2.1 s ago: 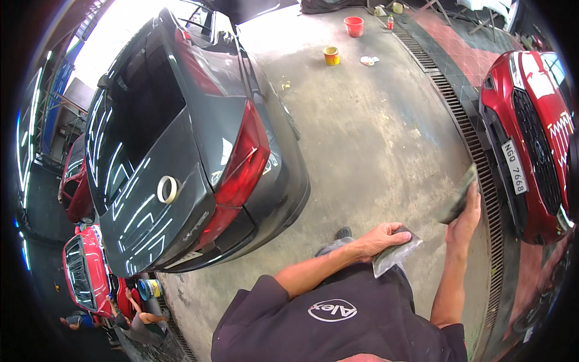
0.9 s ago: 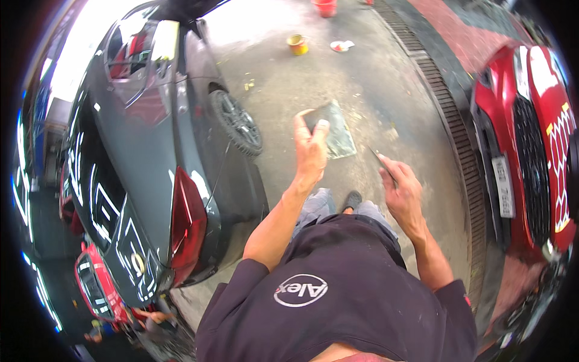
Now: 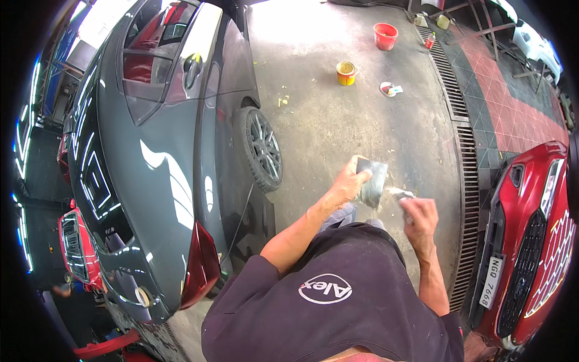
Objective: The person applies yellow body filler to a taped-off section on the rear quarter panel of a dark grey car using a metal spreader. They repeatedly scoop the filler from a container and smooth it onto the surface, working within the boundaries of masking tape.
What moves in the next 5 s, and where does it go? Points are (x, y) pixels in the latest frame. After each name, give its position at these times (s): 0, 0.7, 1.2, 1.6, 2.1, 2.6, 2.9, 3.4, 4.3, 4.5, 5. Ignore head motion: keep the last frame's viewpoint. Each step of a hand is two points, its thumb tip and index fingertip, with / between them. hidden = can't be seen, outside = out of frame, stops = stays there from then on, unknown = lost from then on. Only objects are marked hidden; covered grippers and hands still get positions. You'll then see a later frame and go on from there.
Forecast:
small metal spreader: (372, 182) (367, 87) (334, 56) (313, 41) (309, 28) (316, 48) (323, 67) (335, 76) (338, 79) (333, 81) (339, 72)
wide metal spreader: (403, 197) (412, 93) (378, 48) (352, 30) (330, 28) (387, 58) (364, 66) (349, 76) (346, 83) (346, 81) (360, 61)
left hand: (371, 174)/(372, 165) (363, 80)/(366, 79) (328, 51)/(323, 48) (309, 35)/(312, 36) (308, 24)/(310, 25) (313, 45)/(312, 47) (323, 64)/(321, 67) (336, 75)/(334, 77) (339, 77)/(338, 80) (333, 79)/(331, 83) (336, 67)/(336, 72)
right hand: (409, 208)/(406, 203) (421, 86)/(415, 88) (382, 41)/(380, 44) (352, 23)/(350, 27) (341, 29)/(332, 24) (384, 55)/(388, 57) (364, 64)/(370, 65) (348, 76)/(350, 79) (349, 79)/(350, 81) (349, 77)/(351, 79) (361, 61)/(362, 61)

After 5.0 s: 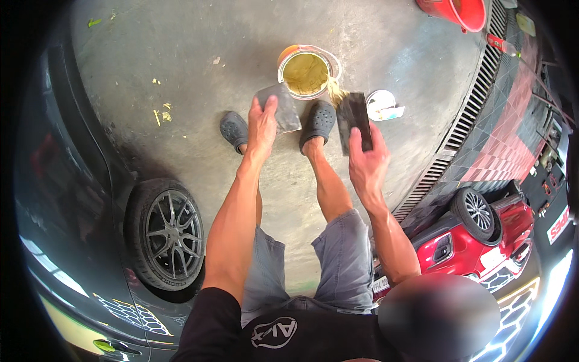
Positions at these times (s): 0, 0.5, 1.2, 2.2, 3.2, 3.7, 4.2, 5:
small metal spreader: (280, 108) (372, 107) (381, 193) (329, 164) (304, 164) (313, 145) (313, 126) (250, 128)
wide metal spreader: (354, 122) (402, 179) (415, 182) (340, 218) (315, 124) (322, 109) (318, 88) (241, 87)
white hardener tube: (390, 113) (390, 113) (390, 113) (390, 113) (390, 113) (384, 115) (363, 151) (313, 157)
left hand: (273, 96)/(271, 92) (367, 70)/(377, 81) (368, 150)/(386, 135) (322, 140)/(339, 136) (293, 153)/(297, 145) (300, 135)/(307, 131) (296, 114)/(305, 110) (231, 120)/(250, 109)
right hand: (354, 134)/(359, 123) (402, 190)/(411, 193) (396, 194)/(406, 198) (341, 242)/(331, 259) (385, 128)/(387, 113) (379, 124)/(384, 110) (361, 156)/(358, 137) (325, 160)/(304, 147)

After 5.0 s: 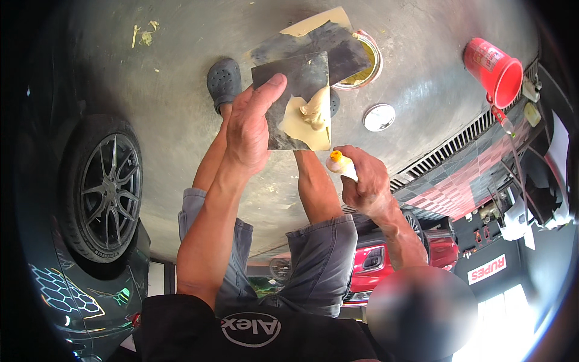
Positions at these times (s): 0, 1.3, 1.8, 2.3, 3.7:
small metal spreader: (295, 103) (285, 99) (288, 99) (298, 102) (319, 115)
wide metal spreader: (312, 43) (303, 36) (305, 38) (316, 43) (340, 63)
white hardener tube: (342, 165) (318, 162) (320, 159) (334, 158) (365, 164)
left hand: (275, 80)/(301, 76) (264, 74)/(292, 73) (269, 76)/(294, 79) (282, 81)/(306, 77) (307, 93)/(320, 90)
right hand: (348, 171)/(339, 151) (335, 176)/(321, 155) (332, 171)/(325, 154) (339, 172)/(327, 155) (347, 177)/(343, 161)

